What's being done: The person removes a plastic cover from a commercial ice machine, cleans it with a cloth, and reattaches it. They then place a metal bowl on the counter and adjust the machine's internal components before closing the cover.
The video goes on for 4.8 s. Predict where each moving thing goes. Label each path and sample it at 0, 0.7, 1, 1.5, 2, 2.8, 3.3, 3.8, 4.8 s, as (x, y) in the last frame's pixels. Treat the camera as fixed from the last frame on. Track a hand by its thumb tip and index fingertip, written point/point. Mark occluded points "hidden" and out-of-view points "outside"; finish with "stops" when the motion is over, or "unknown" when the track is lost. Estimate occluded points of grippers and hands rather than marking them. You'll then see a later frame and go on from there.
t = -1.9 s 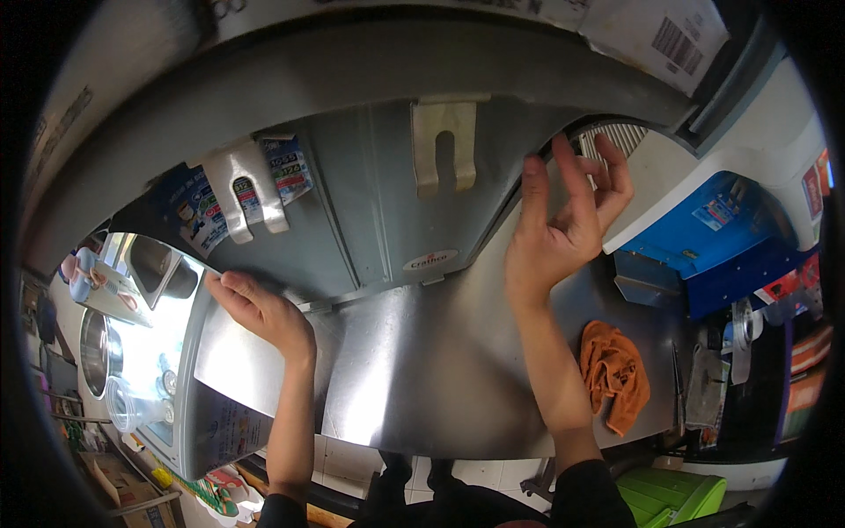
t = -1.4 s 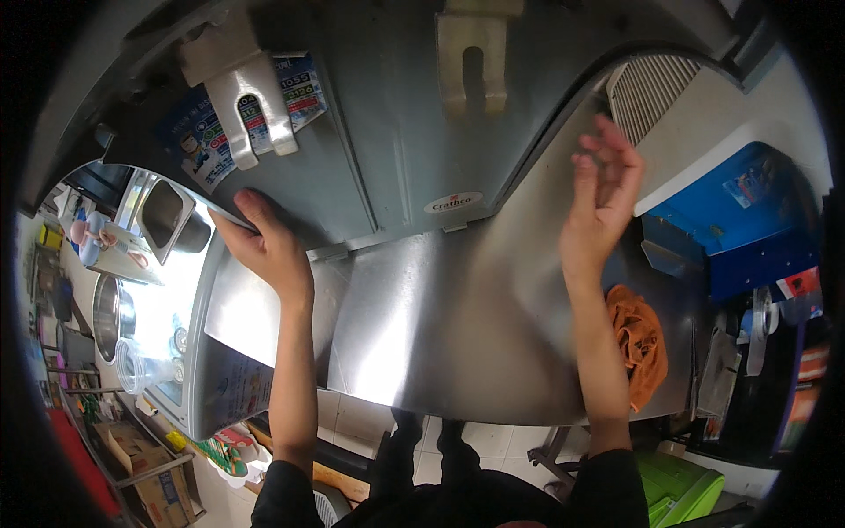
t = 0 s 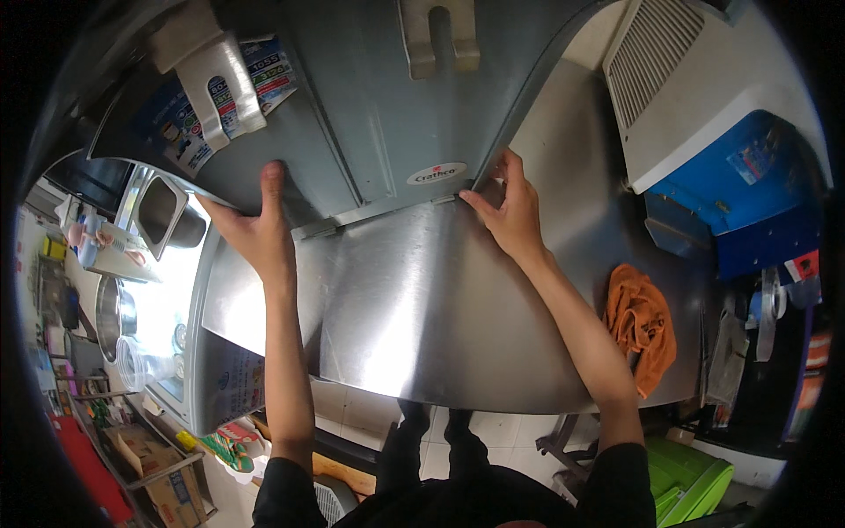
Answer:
gray plastic machine cover panel: (350, 119) (367, 108) (364, 107) (365, 102) (362, 105) (364, 136) (388, 125) (454, 123) (380, 157)
round stainless steel bowl: (114, 317) (114, 317) (114, 317) (114, 317) (114, 317) (114, 317) (114, 317) (113, 319) (155, 519)
left hand: (272, 161)/(209, 159) (274, 156)/(213, 168) (270, 155)/(216, 162) (269, 155)/(215, 164) (271, 154)/(215, 162) (295, 166)/(237, 171) (330, 177)/(283, 146) (381, 185)/(336, 128) (304, 175)/(274, 156)
right hand: (466, 193)/(497, 146) (483, 188)/(514, 148) (492, 184)/(528, 142) (473, 194)/(507, 145) (474, 201)/(512, 148) (473, 253)/(521, 202) (124, 347)/(127, 313) (140, 301)/(152, 302) (380, 526)/(386, 509)

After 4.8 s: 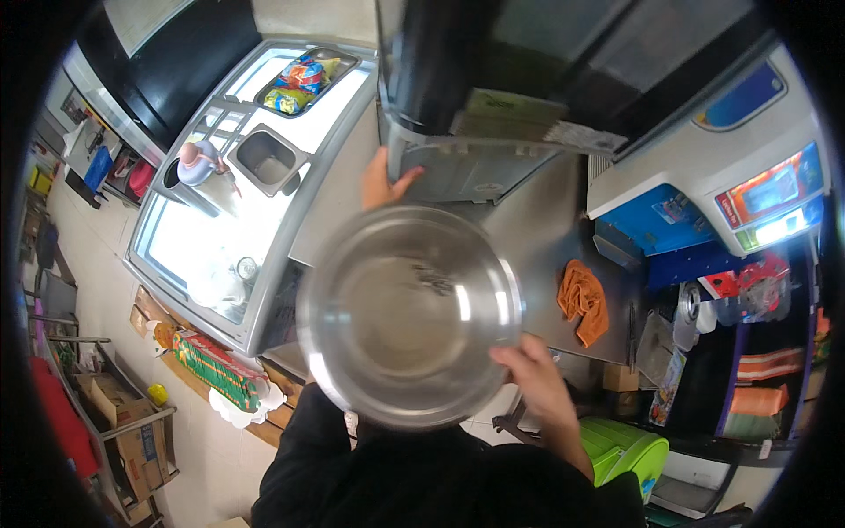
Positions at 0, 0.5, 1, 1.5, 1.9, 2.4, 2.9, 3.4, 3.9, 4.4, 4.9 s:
gray plastic machine cover panel: (462, 172) (457, 158) (452, 154) (475, 160) (475, 160) (475, 160) (475, 160) (451, 153) (446, 149) (436, 146) (428, 144)
round stainless steel bowl: (409, 317) (539, 271) (545, 267) (555, 270) (555, 270) (538, 269) stops
left hand: (420, 170)/(398, 151) (414, 165)/(382, 142) (405, 165)/(376, 147) (531, 323)/(526, 292) (555, 315)/(561, 284) (498, 274)/(488, 250) (432, 234)/(402, 218) (384, 163)/(376, 161) (375, 160)/(369, 161) (373, 154)/(367, 162) (365, 155)/(355, 157)
right hand: (477, 344)/(471, 345) (557, 307)/(552, 305) (558, 299)/(549, 300) (646, 256)/(630, 239) (598, 238)/(595, 234) (550, 270)/(550, 270) (553, 268)/(553, 269) (556, 271)/(559, 268) (472, 204)/(472, 204) (489, 200)/(488, 200) (491, 197)/(489, 197)

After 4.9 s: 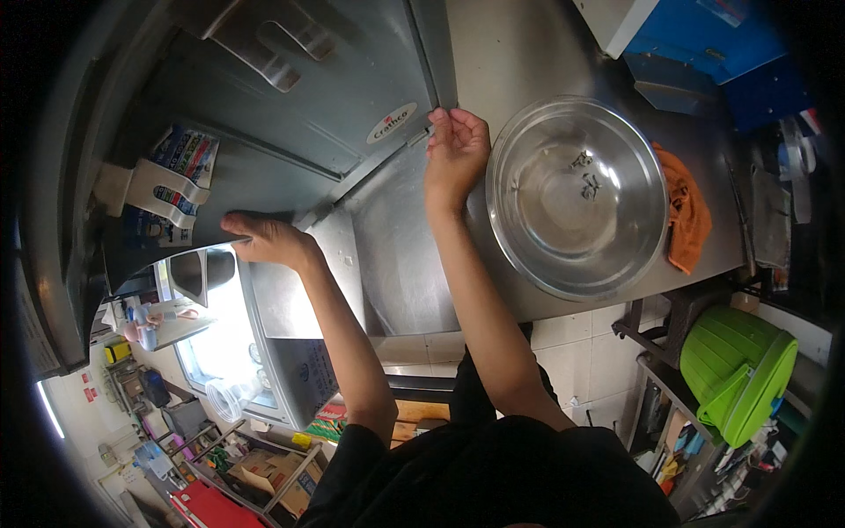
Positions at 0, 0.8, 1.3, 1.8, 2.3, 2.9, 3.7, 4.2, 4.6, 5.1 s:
gray plastic machine cover panel: (277, 132) (274, 138) (282, 125) (288, 117) (255, 219) (285, 197) (278, 211) (289, 205) (309, 179) (329, 118)
left hand: (222, 218)/(241, 206) (217, 224)/(242, 213) (244, 194)/(245, 196) (296, 183)/(260, 180) (295, 219)/(298, 214) (334, 198)/(319, 209) (328, 209)/(319, 219) (323, 197)/(317, 208) (312, 200)/(315, 193) (346, 171)/(316, 181)
right hand: (441, 114)/(442, 113) (432, 117)/(434, 117) (437, 113)/(441, 114) (487, 85)/(484, 81) (523, 120)/(517, 112) (526, 165)/(524, 153) (507, 209)/(508, 196) (515, 196)/(517, 185) (523, 122)/(523, 115) (506, 87)/(488, 101)

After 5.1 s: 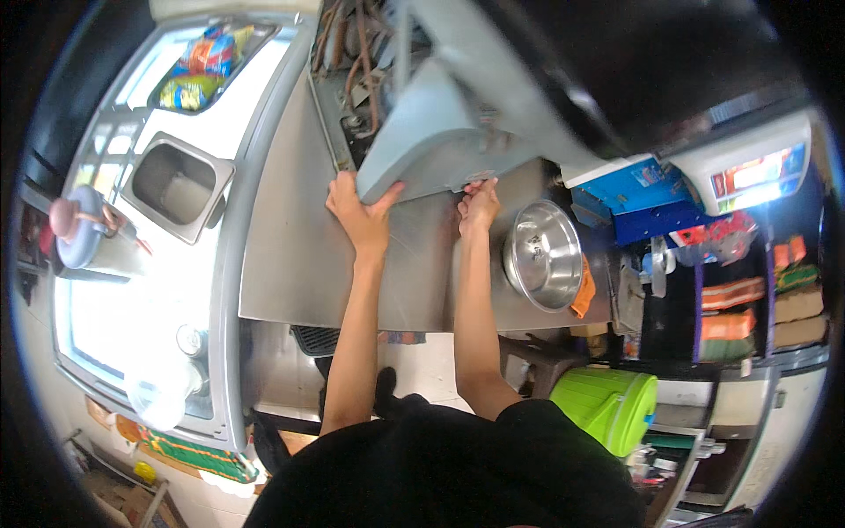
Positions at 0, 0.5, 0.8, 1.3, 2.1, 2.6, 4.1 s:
gray plastic machine cover panel: (436, 145) (417, 131) (408, 117) (396, 119) (361, 116) (336, 104) (384, 123)
long dark-handled screwdriver: hidden (612, 293) (612, 293) (612, 293) (612, 293) (612, 287) (474, 265)
left hand: (400, 185)/(362, 179) (351, 173)/(328, 170) (344, 174)/(327, 174) (341, 175)/(327, 183) (305, 170)/(301, 183) (285, 167)/(278, 173) (330, 172)/(318, 181)
right hand: (492, 180)/(475, 184) (464, 181)/(468, 181) (456, 178)/(472, 171) (455, 176)/(467, 171) (453, 279)/(458, 273) (616, 311)/(615, 309) (497, 303)/(499, 286)

